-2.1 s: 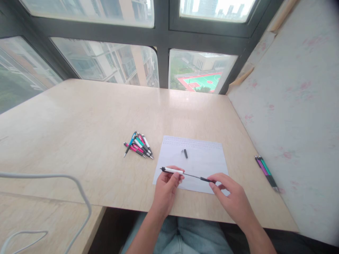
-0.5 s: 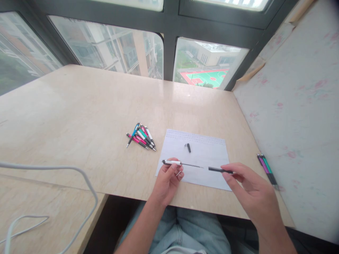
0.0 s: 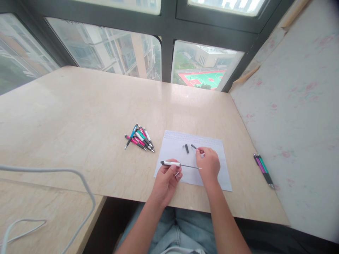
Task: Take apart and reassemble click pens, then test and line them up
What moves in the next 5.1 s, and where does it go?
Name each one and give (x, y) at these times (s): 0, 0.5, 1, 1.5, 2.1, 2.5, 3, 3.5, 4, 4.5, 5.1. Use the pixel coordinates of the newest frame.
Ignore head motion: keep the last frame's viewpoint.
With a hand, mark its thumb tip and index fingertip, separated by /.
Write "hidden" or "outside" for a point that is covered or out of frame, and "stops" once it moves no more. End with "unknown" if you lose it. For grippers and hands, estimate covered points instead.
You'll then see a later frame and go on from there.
white click pen barrel: (171, 164) (173, 165) (172, 163) (172, 163) (172, 163) (170, 163) (171, 162) (177, 167) (184, 163) (177, 163) (176, 164)
thin ink refill: (190, 167) (191, 168) (192, 171) (191, 169) (191, 171) (197, 177) (195, 154) stops
small white click mechanism piece: hidden hidden hidden hidden hidden hidden hidden hidden hidden (190, 172) (193, 153)
left hand: (175, 165)/(174, 162) (179, 166)/(178, 164) (179, 165)/(177, 163) (179, 165)/(177, 163) (179, 166)/(177, 163) (177, 165)/(176, 163) (178, 165)/(177, 162) (185, 171)/(184, 168) (187, 171)/(184, 167) (183, 168)/(180, 165) (182, 169)/(179, 165)
right hand: (198, 150)/(196, 152) (203, 166)/(196, 170) (205, 176)/(200, 175) (204, 158)/(203, 161) (197, 157)/(192, 162) (204, 182)/(201, 185) (199, 156)/(198, 161) (190, 168)/(188, 172) (189, 171)/(187, 171) (192, 169)/(190, 169) (194, 154)/(191, 154)

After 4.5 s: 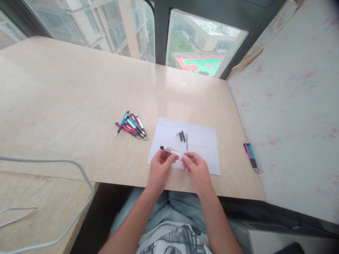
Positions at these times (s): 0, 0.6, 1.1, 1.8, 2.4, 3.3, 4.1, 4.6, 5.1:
white click pen barrel: (170, 151) (169, 152) (179, 155) (197, 144) (196, 139) stops
small white click mechanism piece: (183, 159) (187, 141) (191, 138) stops
left hand: (176, 155)/(174, 153) (175, 156)/(173, 152) (182, 161)/(181, 158) (175, 160)/(177, 154) (175, 160)/(178, 156) (168, 154)/(163, 164) (170, 155)/(164, 164) (170, 156)/(168, 163) (171, 158)/(169, 166)
right hand: (185, 156)/(183, 156) (188, 142)/(185, 142) (184, 160)/(180, 161) (199, 155)/(196, 155) (210, 151)/(206, 151) (220, 156)/(216, 156) (220, 156)/(214, 155) (222, 155)/(216, 154) (221, 155)/(217, 156)

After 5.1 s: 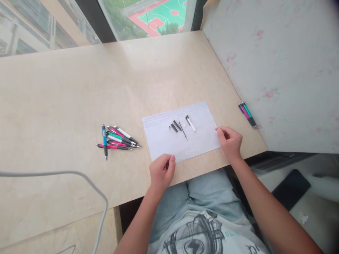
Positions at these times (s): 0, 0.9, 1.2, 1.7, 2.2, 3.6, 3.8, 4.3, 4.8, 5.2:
white click pen barrel: (191, 123) (191, 123) (191, 123) (190, 134) (168, 134) (177, 143) (177, 144) (173, 145) stops
small white click mechanism piece: (185, 125) (185, 125) (185, 125) (185, 125) (185, 125) (183, 128) (183, 128) (186, 137) (186, 143) hidden
left hand: (173, 158)/(174, 165) (172, 164)/(174, 164) (169, 163)/(173, 162) (187, 155)/(186, 148) (171, 134)/(171, 132) (180, 144)/(180, 142) (180, 144)/(180, 142) (175, 145)/(176, 143) stops
right hand: (219, 131)/(215, 131) (218, 130)/(214, 131) (204, 129)/(202, 126) (199, 140)/(197, 140) (193, 129)/(188, 125) (185, 130)/(182, 129) (184, 130)/(181, 128) (186, 137)/(187, 136) (189, 145)/(188, 143) (189, 146)/(187, 144)

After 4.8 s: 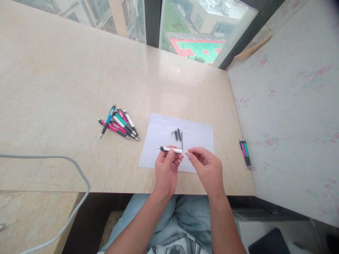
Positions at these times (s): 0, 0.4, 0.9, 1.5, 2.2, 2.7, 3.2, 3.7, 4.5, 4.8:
thin ink refill: (182, 142) (182, 142) (183, 140) (186, 140) (194, 156) (195, 155) (192, 155) stops
left hand: (174, 150)/(175, 149) (176, 151)/(177, 149) (168, 147)/(170, 146) (171, 148)/(172, 146) (170, 147)/(171, 146) (178, 152)/(179, 150) (175, 151)/(177, 149) stops
right hand: (189, 155)/(187, 153) (188, 156)/(186, 154) (184, 150)/(186, 151) (190, 148)/(188, 150) (202, 161)/(198, 160) (205, 161)/(201, 159) (200, 158)/(202, 146) (186, 139)/(182, 132) (191, 142)/(188, 141) (208, 154)/(207, 152)

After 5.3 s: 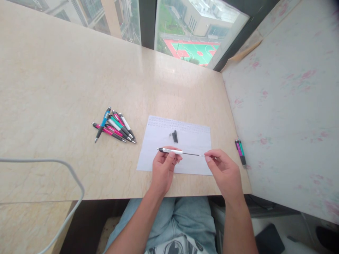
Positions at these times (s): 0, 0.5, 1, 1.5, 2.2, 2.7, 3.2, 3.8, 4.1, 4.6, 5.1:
white click pen barrel: (171, 151) (173, 151) (168, 150) (169, 150) (169, 149) (169, 149) (172, 152) (173, 152) (173, 152) (176, 153) (177, 154)
long black pen tube: (176, 136) (176, 136) (176, 136) (183, 135) (211, 156) (210, 155) (192, 156) (192, 156) (191, 156) (193, 158) (194, 163)
left hand: (174, 152)/(175, 151) (176, 153)/(176, 151) (171, 151)/(172, 148) (171, 151)/(172, 149) (172, 151)/(172, 149) (172, 151)/(172, 149) (175, 153)/(177, 152) (177, 153)/(178, 151) (178, 154)/(178, 151) (180, 156)/(180, 153) (181, 156)/(181, 154)
right hand: (208, 158)/(205, 157) (199, 159)/(198, 152) (181, 143)/(181, 139) (187, 142)/(186, 143) (219, 159)/(218, 155) (220, 160)/(220, 158) (201, 160)/(199, 158) (200, 160)/(199, 157) (200, 159)/(198, 158) (202, 158)/(197, 157) (201, 157)/(198, 165)

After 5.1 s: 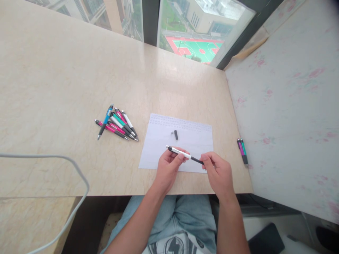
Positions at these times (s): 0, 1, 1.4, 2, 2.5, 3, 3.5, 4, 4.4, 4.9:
white click pen barrel: (180, 152) (180, 152) (180, 153) (179, 152) (180, 152) (174, 150) stops
long black pen tube: (198, 161) (198, 159) (198, 159) (197, 158) (197, 158) (193, 155) (193, 155) (192, 158) (192, 155) (191, 156)
short black rubber grip: (176, 135) (176, 135) (176, 135) (176, 135) (176, 135) (176, 135) (178, 134) (202, 145) (200, 147) (208, 157)
left hand: (184, 154)/(183, 152) (184, 154)/(184, 152) (184, 154)/(184, 153) (183, 153)/(183, 152) (183, 154)/(183, 152) (179, 152)/(178, 149) (177, 151)/(177, 149) stops
right hand: (204, 156)/(200, 164) (202, 159)/(203, 168) (204, 157)/(203, 171) (200, 159)/(199, 163) (199, 157)/(199, 163) (199, 146)/(193, 152) (180, 138)/(180, 138) (202, 148)/(202, 149) (203, 151)/(202, 149) (214, 162)/(212, 160)

